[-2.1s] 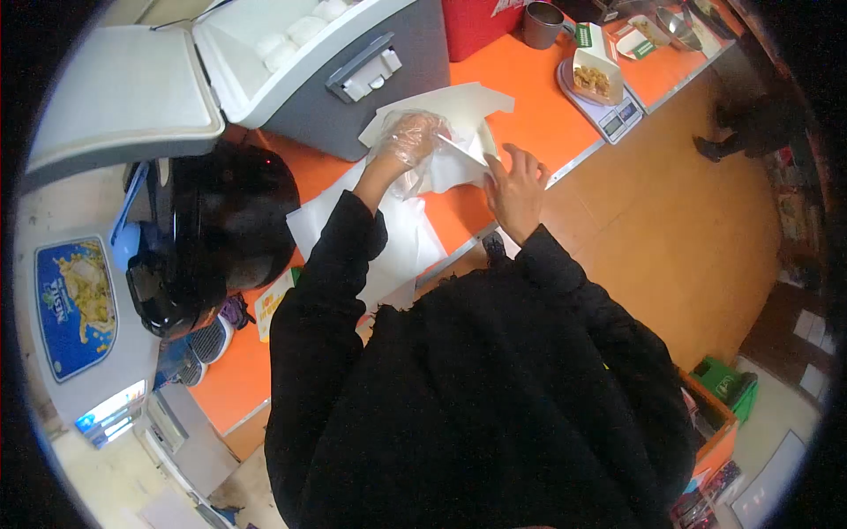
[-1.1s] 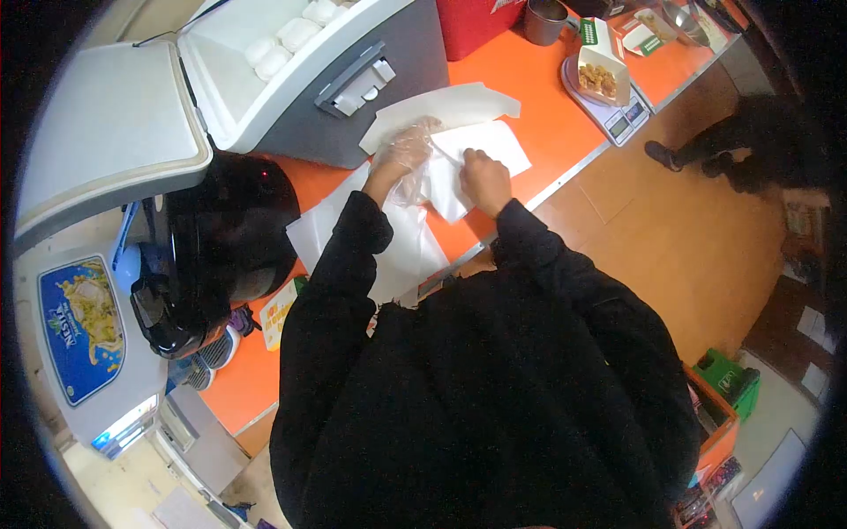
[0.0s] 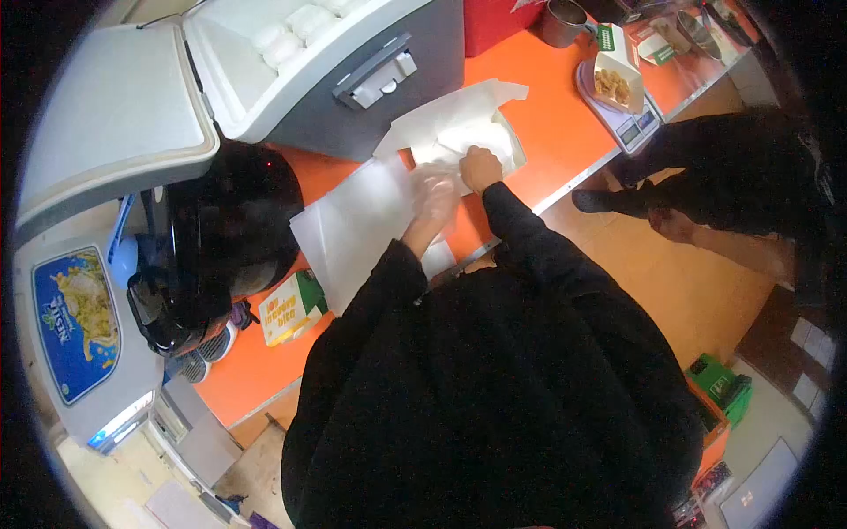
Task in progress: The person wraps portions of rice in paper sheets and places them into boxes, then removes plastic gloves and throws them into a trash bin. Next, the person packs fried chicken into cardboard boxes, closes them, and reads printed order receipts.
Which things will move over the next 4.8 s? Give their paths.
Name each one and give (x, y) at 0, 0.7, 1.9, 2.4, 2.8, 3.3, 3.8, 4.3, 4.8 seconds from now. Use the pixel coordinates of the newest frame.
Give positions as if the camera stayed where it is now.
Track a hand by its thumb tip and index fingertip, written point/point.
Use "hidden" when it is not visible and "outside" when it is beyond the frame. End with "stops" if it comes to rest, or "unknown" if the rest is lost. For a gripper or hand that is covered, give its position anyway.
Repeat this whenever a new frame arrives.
white paper sheet: (468, 142) (463, 148) (469, 160) (470, 147) (510, 105) (510, 105) (510, 105) (510, 105) hidden
yellow and green printed meal box: (291, 307) (291, 307) (291, 307) (291, 307) (291, 307) (290, 342) (425, 189) (429, 159) (429, 159)
left hand: (451, 179)/(447, 171) (447, 186)/(458, 154) (458, 163)/(457, 157) (465, 170)/(460, 164) (316, 308)/(294, 298) (252, 369)/(253, 361) (394, 179)/(381, 173) (686, 367)/(692, 339) (753, 345)/(753, 333)
right hand: (463, 159)/(473, 159) (472, 151)/(473, 139) (489, 173)/(480, 154) (477, 178)/(475, 163) (519, 189)/(514, 179) (551, 161)/(546, 147) (604, 318)/(613, 312) (609, 377)/(609, 382) (711, 340)/(709, 341)

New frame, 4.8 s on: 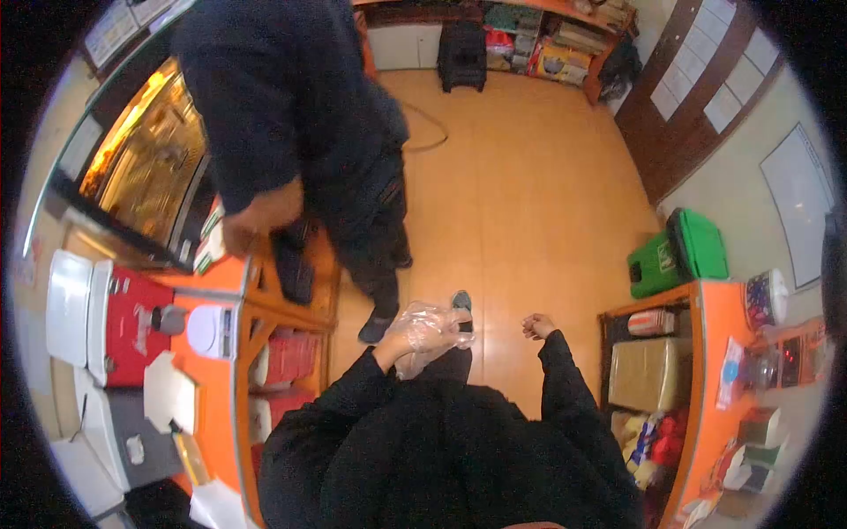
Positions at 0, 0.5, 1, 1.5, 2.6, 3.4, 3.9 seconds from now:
clear plastic glove: hidden hidden hidden hidden (298, 39) (269, 49) (269, 37)
crumpled clear plastic glove: hidden hidden hidden hidden (255, 116) (255, 116) (254, 82)
left hand: (465, 338)/(464, 318) (540, 87)/(536, 88) (444, 18)/(435, 18) (300, 49)/(297, 54) (291, 30)/(288, 37) (256, 104)/(251, 116) (261, 72)/(260, 74)
right hand: (522, 324)/(524, 326) (585, 243)/(587, 249) (517, 101)/(518, 104) (394, 61)/(393, 63) (278, 41)/(279, 42) (263, 41)/(264, 43) (260, 28)/(261, 30)

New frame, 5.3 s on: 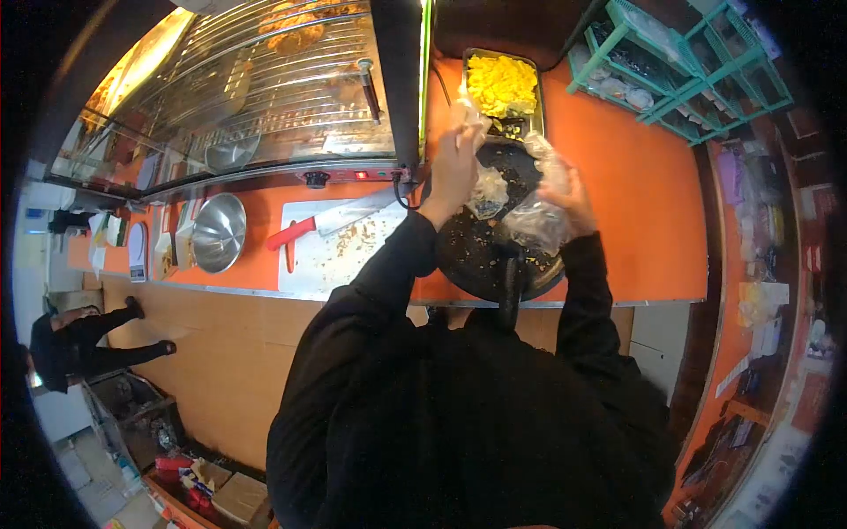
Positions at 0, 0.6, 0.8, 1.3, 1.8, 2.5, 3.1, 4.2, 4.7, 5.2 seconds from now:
clear plastic glove: (540, 212) (494, 182) (400, 349) outside outside outside outside hidden hidden hidden
soiled crumpled plastic glove: (487, 192) (490, 243) hidden hidden hidden hidden hidden hidden hidden hidden
left hand: (472, 152)/(476, 127) (498, 300)/(473, 268) (406, 380)/(392, 356) outside outside outside outside outside outside outside
right hand: (542, 191)/(554, 158) (506, 209)/(511, 190) (422, 359)/(417, 348) outside outside outside outside outside outside outside

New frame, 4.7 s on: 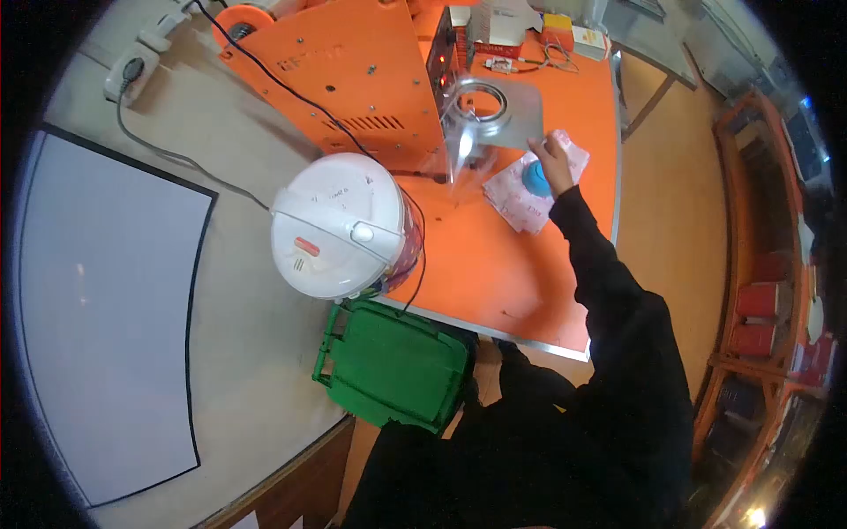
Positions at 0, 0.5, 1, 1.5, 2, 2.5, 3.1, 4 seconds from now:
metal cup sealer tray: (498, 112) (476, 117) (476, 117) hidden hidden hidden hidden hidden
small fried chicken box: hidden hidden hidden (785, 406) (785, 406) (785, 406) (785, 406) (781, 459)
small fried chicken box: hidden hidden hidden (775, 433) (775, 433) (775, 433) (778, 431) (755, 485)
left hand: (372, 432)/(385, 425) (412, 410)/(416, 397) (514, 392)/(513, 397) outside (692, 482)/(700, 477) (727, 488)/(729, 484) (784, 406)/(786, 397) unknown
right hand: (530, 142)/(541, 133) (502, 114)/(510, 108) (602, 298)/(593, 292) (648, 518)/(650, 506) outside (712, 521)/(711, 518) (774, 442)/(775, 441) (743, 504)/(745, 503)

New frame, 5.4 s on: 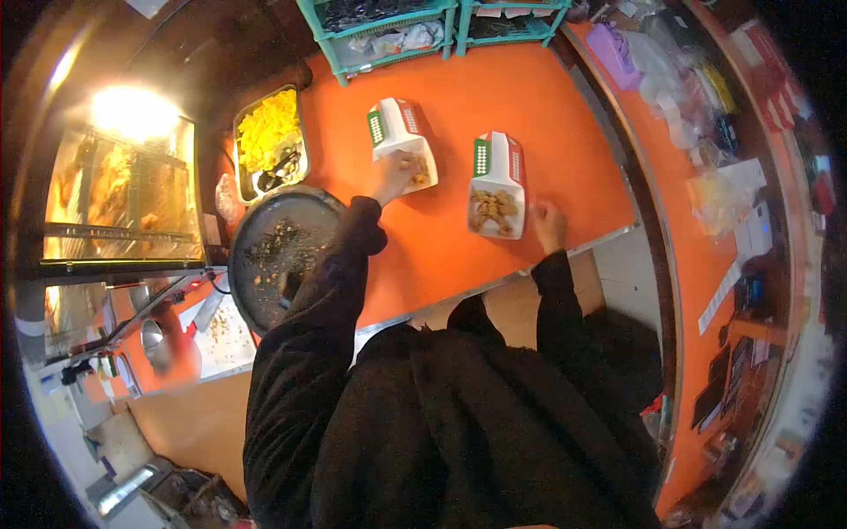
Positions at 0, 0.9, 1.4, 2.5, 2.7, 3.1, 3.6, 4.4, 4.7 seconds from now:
small fried chicken box: (402, 143) (400, 147) (400, 147) (400, 147) (400, 147) (400, 147) (401, 146) (415, 175) (413, 168)
small fried chicken box: (496, 186) (496, 212) (501, 215) (499, 203) (503, 205) (499, 204) (499, 201) stops
left hand: (419, 168)/(410, 161) (463, 239)/(477, 207) (491, 224)/(485, 230) (474, 211)/(474, 210) (477, 209)/(478, 208) (479, 210)/(456, 202) (386, 131)/(369, 122) (393, 168)/(384, 167) (395, 171)/(402, 175)
right hand: (533, 204)/(538, 205) (533, 218)/(525, 199) (522, 214)/(512, 215) (519, 208)/(510, 210) (523, 209)/(513, 209) (513, 216)/(527, 210) (398, 122)/(412, 99) (423, 164)/(423, 171) (428, 162)/(423, 166)

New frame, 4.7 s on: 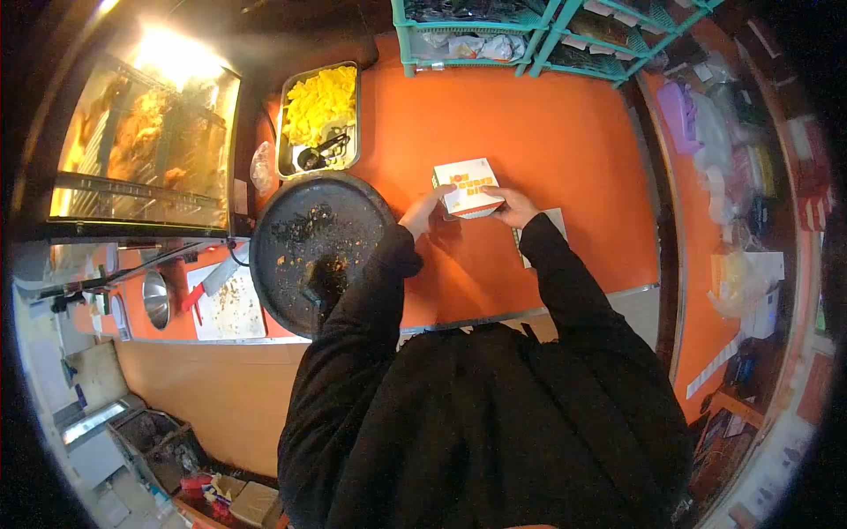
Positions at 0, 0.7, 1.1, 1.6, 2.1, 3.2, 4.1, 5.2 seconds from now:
small fried chicken box: (468, 186) (464, 184) (464, 179) (473, 163) stops
white order label strip: hidden hidden hidden (737, 208) (734, 203) (813, 314) (778, 336) (782, 333)
left hand: (453, 189)/(456, 191) (438, 192)/(443, 185) (441, 189)/(449, 183) (451, 171)/(431, 170) (656, 221)/(651, 213) (765, 224)/(766, 209) (746, 291)/(744, 303) (736, 312)/(733, 305)
right hand: (485, 185)/(478, 186) (482, 184)/(475, 183) (477, 188)/(485, 193) (555, 149)/(560, 149) (713, 200)/(714, 202) (732, 284)/(742, 270) (744, 311)/(743, 302) (734, 318)/(737, 313)

